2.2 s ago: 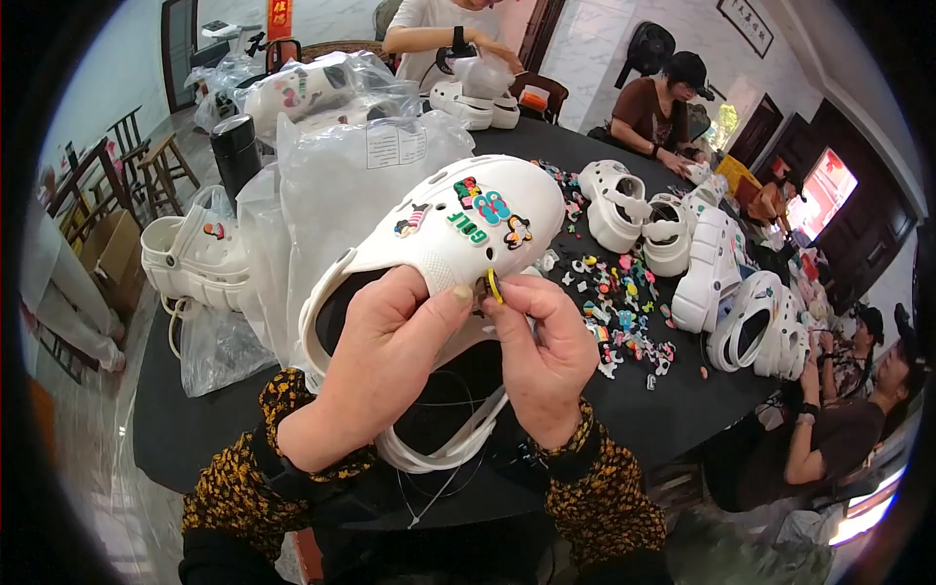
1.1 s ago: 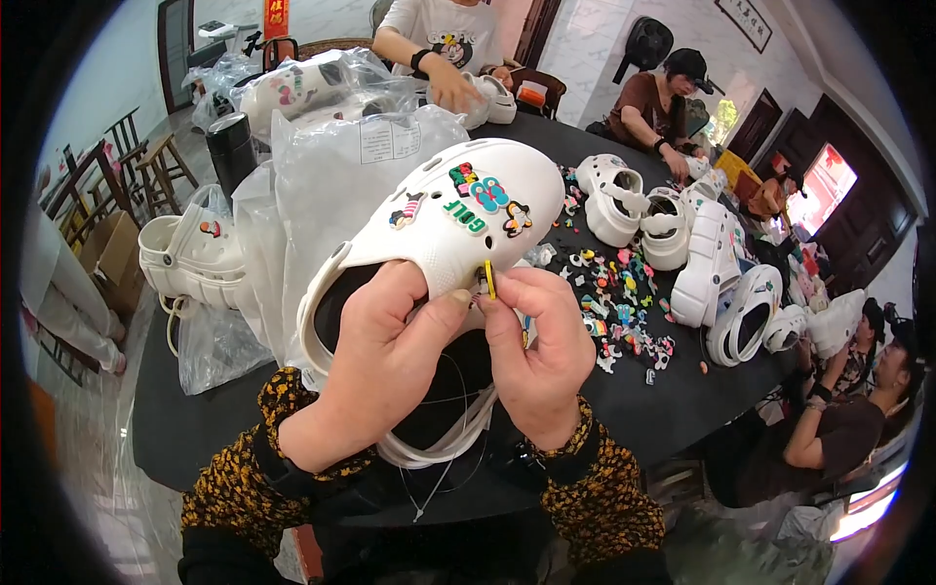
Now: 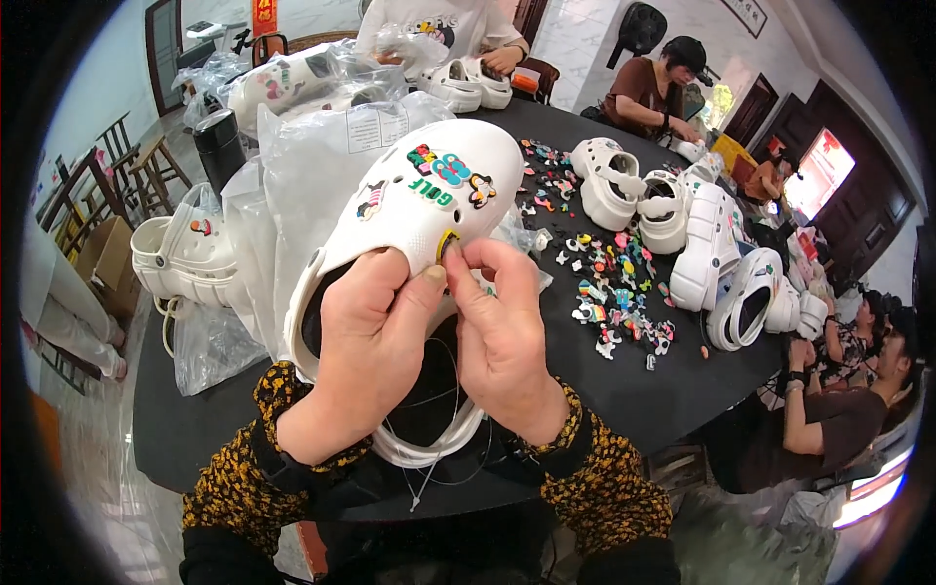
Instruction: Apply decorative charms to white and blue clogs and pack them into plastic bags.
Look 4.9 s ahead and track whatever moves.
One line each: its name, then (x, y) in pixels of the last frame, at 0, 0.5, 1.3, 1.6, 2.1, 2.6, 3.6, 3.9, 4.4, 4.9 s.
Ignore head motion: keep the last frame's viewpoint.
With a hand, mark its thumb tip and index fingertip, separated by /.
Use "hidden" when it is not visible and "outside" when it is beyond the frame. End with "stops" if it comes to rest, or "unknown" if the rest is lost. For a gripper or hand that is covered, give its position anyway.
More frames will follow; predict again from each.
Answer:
white clog with flip-flop and golf charms: (407, 227) (401, 234) (386, 270) (386, 270) (386, 270) (382, 266) (705, 271) (711, 272) (704, 272) (699, 253)
white clog with blue charm: (436, 388) (436, 388) (436, 388) (436, 388) (436, 388) (440, 357) (741, 336) (744, 340) (743, 344) (744, 311)
yellow and black charm: (448, 246) (429, 234) (436, 235) (436, 235) hidden hidden hidden hidden hidden hidden
left hand: (431, 279)/(426, 282) (408, 246)/(402, 256) (391, 255)/(383, 266) (380, 238)/(379, 241) (264, 164)/(289, 162) (211, 161)/(244, 155) (373, 239)/(384, 241) (385, 247)/(394, 250) (407, 271)/(412, 273) (413, 288)/(417, 287)
right hand: (462, 303)/(448, 252) (543, 249)/(529, 233) (532, 247)/(522, 235) (524, 252)/(513, 237) (417, 304)/(393, 265) (431, 279)/(428, 267) (728, 314)/(716, 298) (734, 333)/(730, 300) (694, 316)/(739, 292) (712, 287)/(723, 282)

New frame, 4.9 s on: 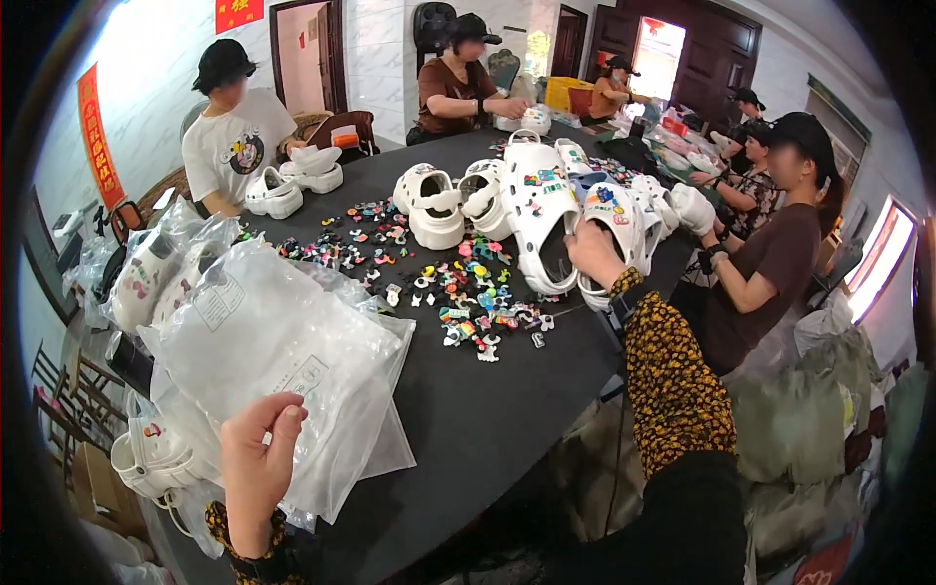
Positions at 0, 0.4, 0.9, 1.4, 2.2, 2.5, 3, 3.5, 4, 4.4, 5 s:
white clog with flip-flop and golf charms: (540, 216) (535, 197) (537, 181) (540, 192) hidden hidden hidden hidden hidden hidden hidden
white clog with blue charm: (611, 238) (604, 213) (597, 198) (593, 207) hidden hidden hidden hidden hidden hidden hidden
olive woven sack: (597, 468) (597, 468) (597, 468) (597, 468) (597, 468) (597, 468) (623, 477) (620, 472) (619, 484) (615, 486) (622, 482)
left hand: (290, 410)/(295, 405) (302, 412)/(304, 407) (308, 413)/(312, 411) (337, 423)/(338, 419) (353, 468)/(356, 460) (412, 486)/(414, 467) (462, 497)/(441, 462) (438, 513)/(411, 474) (446, 520)/(410, 476) (443, 522)/(408, 477) (449, 515)/(416, 472)
right hand: (568, 238)/(578, 226) (565, 215)/(570, 188) (562, 195)/(565, 188) (557, 212)/(565, 180) (653, 369)/(652, 377) (612, 470)/(607, 471) (568, 509)/(568, 508) (562, 482)/(563, 483) (650, 493)/(658, 489) (629, 523)/(636, 519) (620, 542)/(620, 541)

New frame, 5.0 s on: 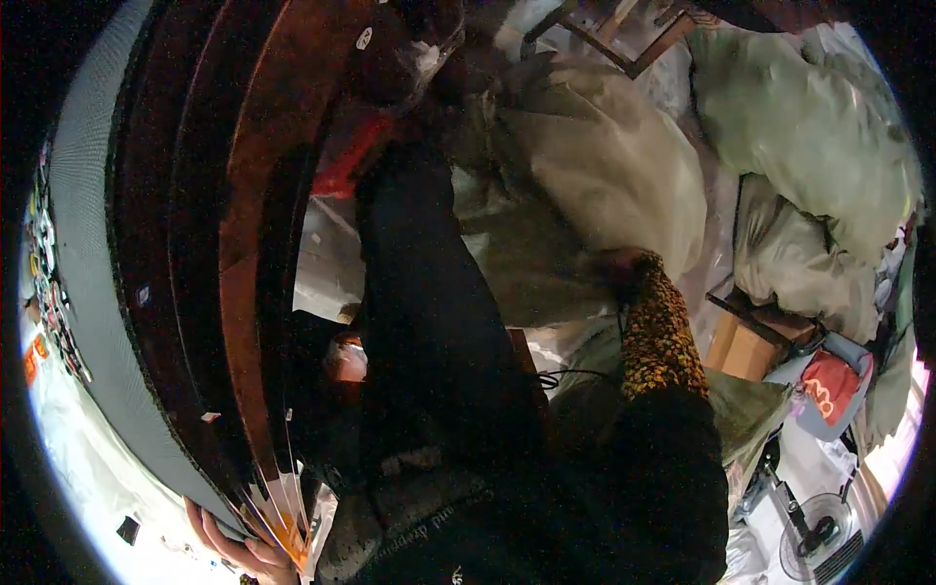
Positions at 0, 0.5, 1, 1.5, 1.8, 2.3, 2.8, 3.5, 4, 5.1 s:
right hand: (602, 264)/(604, 258) (660, 152)/(664, 143) (570, 219)/(568, 197) (599, 260)/(597, 244) (602, 254)/(601, 239) (591, 215)/(592, 203) (700, 182)/(695, 182) (602, 156)/(593, 147) (564, 86)/(553, 76) (557, 256)/(561, 259)

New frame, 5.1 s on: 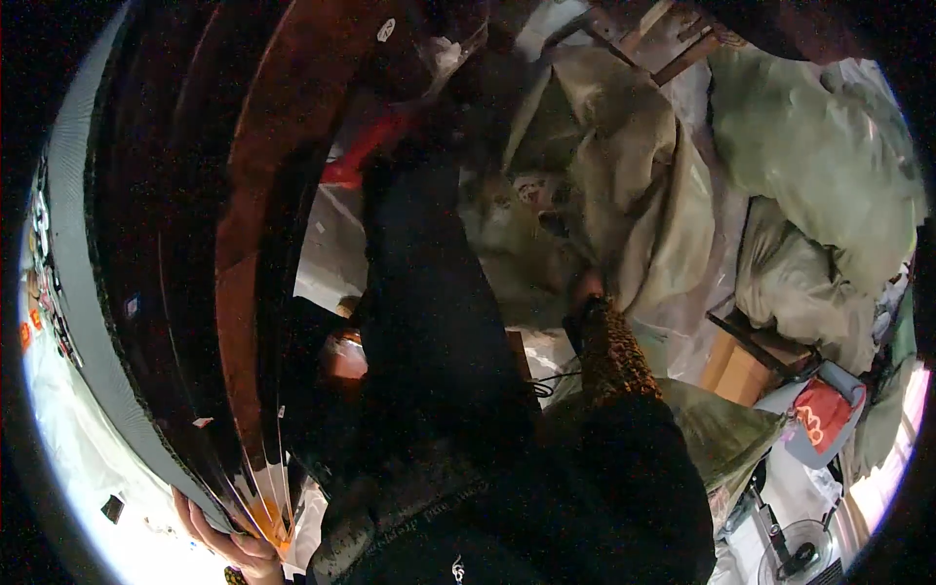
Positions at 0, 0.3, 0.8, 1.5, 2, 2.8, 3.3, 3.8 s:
olive woven sack: (592, 197) (589, 189) (590, 203) (586, 198) (586, 228) stops
plastic bag of blue clogs: hidden hidden hidden (619, 231) (614, 220) (588, 144) outside hidden
right hand: (562, 264)/(565, 267) (607, 257)/(611, 261) (645, 255)/(649, 257) (633, 246)/(640, 243) (630, 227)/(634, 224) (756, 192)/(733, 117) unknown

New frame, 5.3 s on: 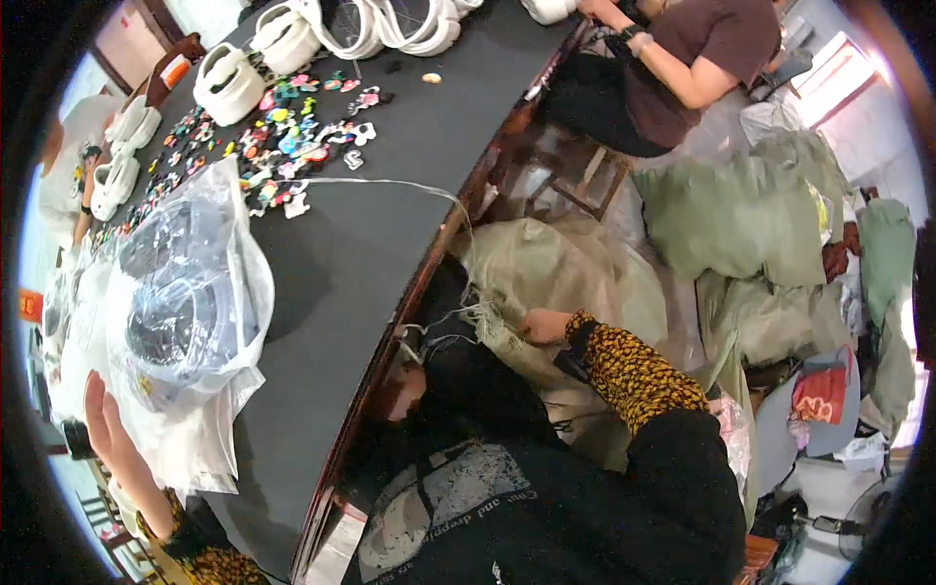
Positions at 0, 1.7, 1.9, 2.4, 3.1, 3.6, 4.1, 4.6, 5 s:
olive woven sack: (570, 300) (576, 303) (573, 307) (453, 428) stops
plastic bag of blue clogs: (187, 292) (187, 292) (187, 292) (187, 292) (189, 313) (177, 314) (191, 292) (191, 283) (209, 316)
left hand: (103, 396)/(94, 375) (150, 399)/(150, 374) (150, 392)/(151, 367) (142, 420)/(134, 390) (128, 394)/(119, 384) (143, 388)/(150, 384) (158, 410)/(145, 379) (176, 445)/(170, 412) (105, 368)/(122, 357)
right hand: (524, 336)/(527, 326) (546, 402)/(550, 401) (527, 416)/(531, 416) (563, 283)/(560, 283) (284, 260)/(263, 256) (179, 289)/(149, 282) (216, 248)/(201, 228) (196, 244)/(179, 237) (220, 288)/(185, 266)

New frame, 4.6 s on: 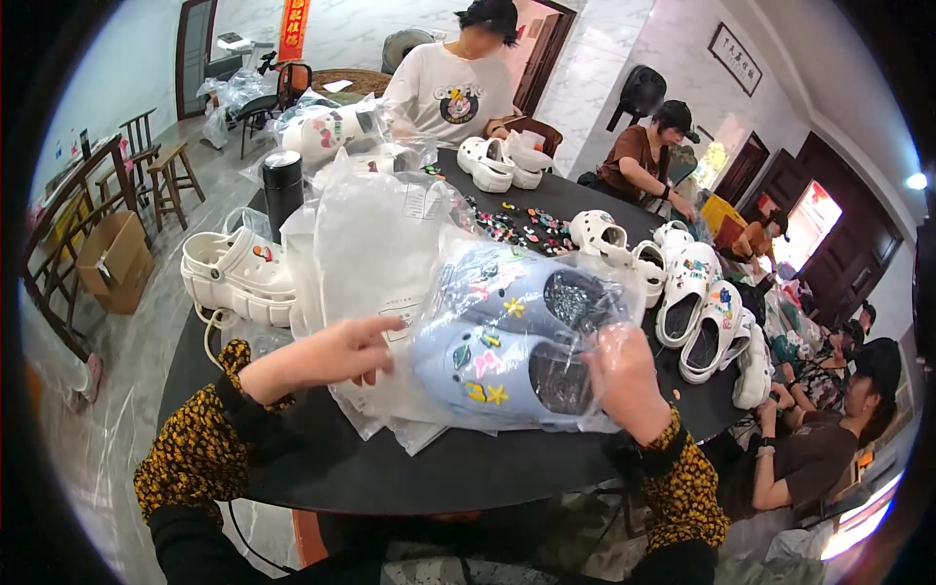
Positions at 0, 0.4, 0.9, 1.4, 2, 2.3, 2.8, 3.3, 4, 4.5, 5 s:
plastic bag of blue clogs: (515, 333) (520, 370) (502, 357) (507, 374) (528, 376) (509, 374) (500, 377) (519, 383) (505, 380) (490, 374) (543, 377)
left hand: (386, 361)/(399, 341) (419, 255)/(428, 273) (409, 224)/(416, 235) (509, 371)/(524, 347) (542, 467)/(576, 447) (530, 482)/(545, 474) (514, 509)/(526, 503) (539, 502)/(534, 493) (559, 504)/(562, 492) (419, 304)/(412, 297) (439, 295)/(430, 327)
right hand: (591, 356)/(597, 346) (612, 405)/(615, 378) (608, 416)/(614, 392) (542, 396)/(546, 386) (613, 413)/(613, 395) (593, 409)/(599, 398) (623, 375)/(628, 371) (628, 392)/(633, 388) (556, 434)/(557, 397) (538, 399)/(543, 364) (607, 405)/(605, 379)

